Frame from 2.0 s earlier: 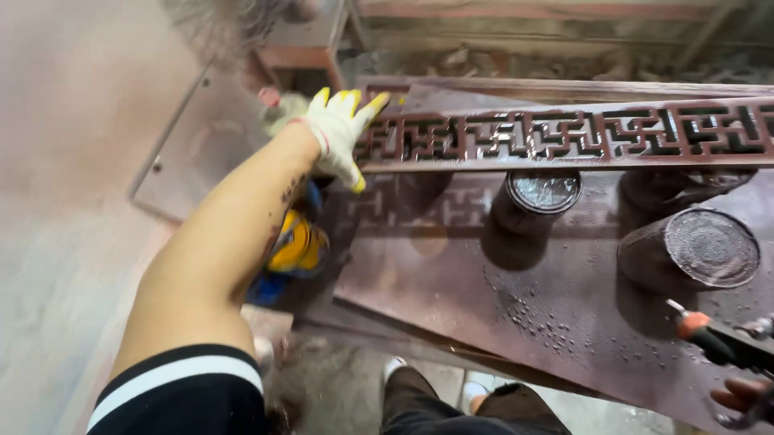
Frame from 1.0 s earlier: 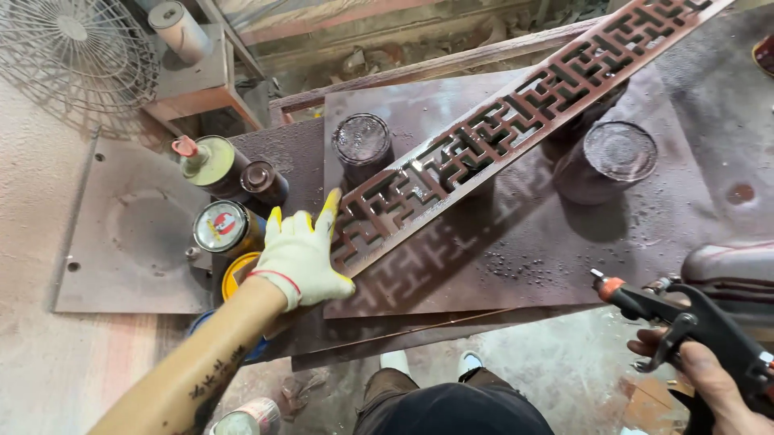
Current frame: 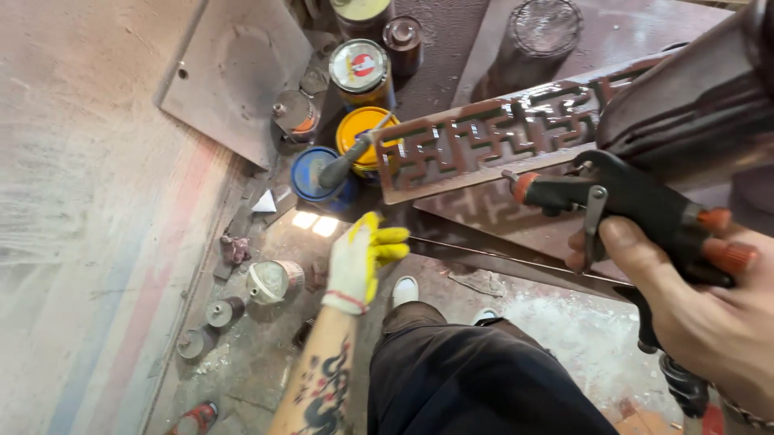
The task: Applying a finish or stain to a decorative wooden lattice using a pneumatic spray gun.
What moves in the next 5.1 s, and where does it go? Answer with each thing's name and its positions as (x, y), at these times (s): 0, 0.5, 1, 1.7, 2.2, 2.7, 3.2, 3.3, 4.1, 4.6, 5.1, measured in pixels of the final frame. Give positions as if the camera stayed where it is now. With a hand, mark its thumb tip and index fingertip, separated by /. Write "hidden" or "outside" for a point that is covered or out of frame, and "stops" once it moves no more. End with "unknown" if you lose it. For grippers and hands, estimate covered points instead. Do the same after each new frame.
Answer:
long red-brown wooden lattice strip: (580, 118) (508, 120) (540, 215) (607, 288) (687, 268) stops
pneumatic spray gun with paint cup: (635, 205) (532, 192) (607, 301) (690, 432) outside outside outside outside outside outside outside
left hand: (367, 225)/(379, 217) (380, 205)/(393, 210) (418, 318)/(427, 317) (462, 394)/(477, 388) (437, 405)/(451, 383) outside outside outside outside unknown
right hand: (622, 231)/(610, 243) (512, 214)/(500, 228) (587, 322)/(577, 324) outside outside outside outside outside outside outside outside

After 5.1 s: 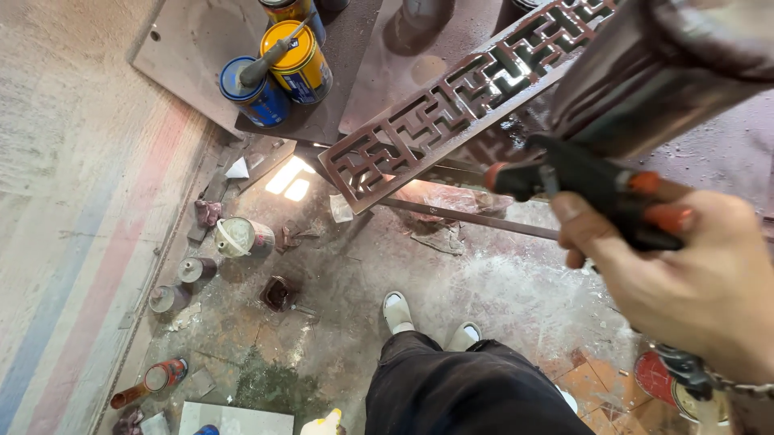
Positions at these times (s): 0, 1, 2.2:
pneumatic spray gun with paint cup: (587, 181) (630, 184) (651, 103)
left hand: (344, 425)/(343, 415) (357, 380)/(360, 398) (340, 369)/(338, 384)
right hand: (574, 215)/(574, 224) (604, 218)/(608, 223) (616, 133)/(615, 161)

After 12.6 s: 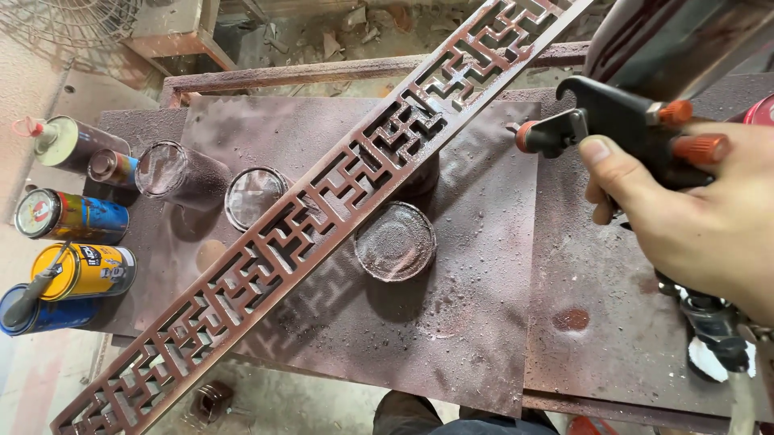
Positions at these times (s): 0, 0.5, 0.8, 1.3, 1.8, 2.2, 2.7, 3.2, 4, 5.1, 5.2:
pneumatic spray gun with paint cup: (617, 121) (621, 31) (616, 52) (648, 47) (680, 29) (693, 31) (670, 68) (724, 86) outside outside outside
paint-covered rectangular board: (345, 266) (345, 266) (345, 266) (345, 266) (352, 233) (345, 228) stops
right hand: (595, 146)/(604, 197) (602, 56)/(603, 85) (596, 81)/(597, 122) (626, 80)/(623, 118) (654, 58)/(656, 100) (670, 57)/(662, 101) (650, 103)/(648, 138) (704, 123)/(696, 172) outside outside outside

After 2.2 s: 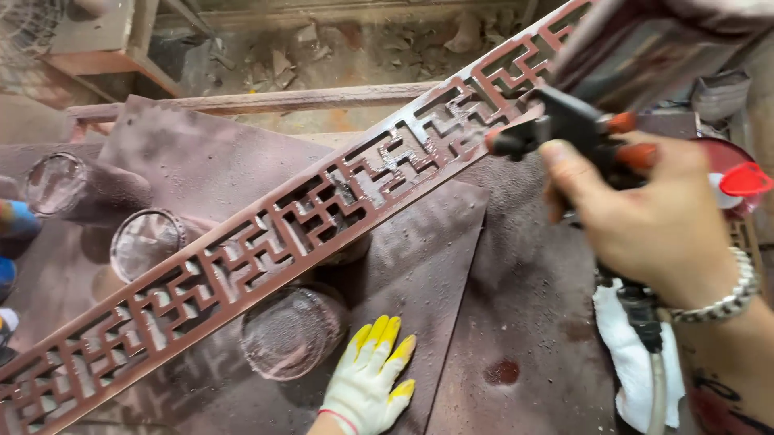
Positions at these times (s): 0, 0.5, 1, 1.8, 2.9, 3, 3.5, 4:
pneumatic spray gun with paint cup: (574, 130) (554, 168) (606, 189) (728, 157) (749, 48) (731, 49) (739, 75) outside
paint-covered rectangular board: (236, 320) (246, 310) stops
right hand: (555, 154)/(553, 196) (537, 203)/(539, 236) (590, 227)/(587, 276) (696, 195)/(687, 233) (722, 77)/(712, 109) (709, 78)/(697, 109) (718, 108)/(716, 147) (758, 97)/(746, 127)

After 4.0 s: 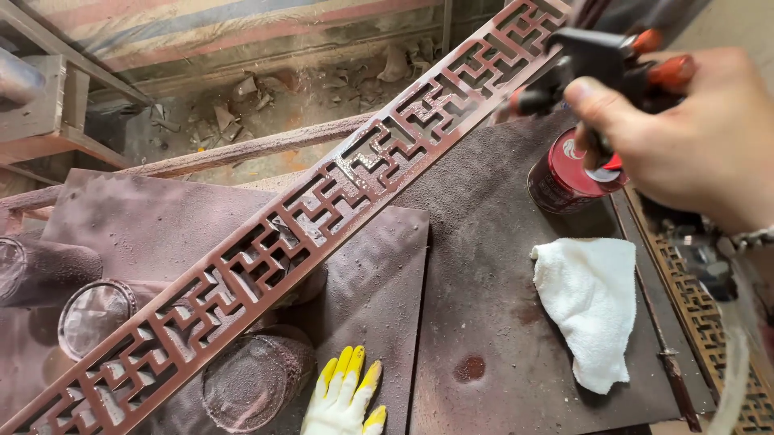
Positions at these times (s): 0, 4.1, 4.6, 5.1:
pneumatic spray gun with paint cup: (595, 63) (660, 0) outside outside
right hand: (588, 94)/(589, 119) (641, 30)/(635, 47) outside/(693, 5) outside/(664, 11)

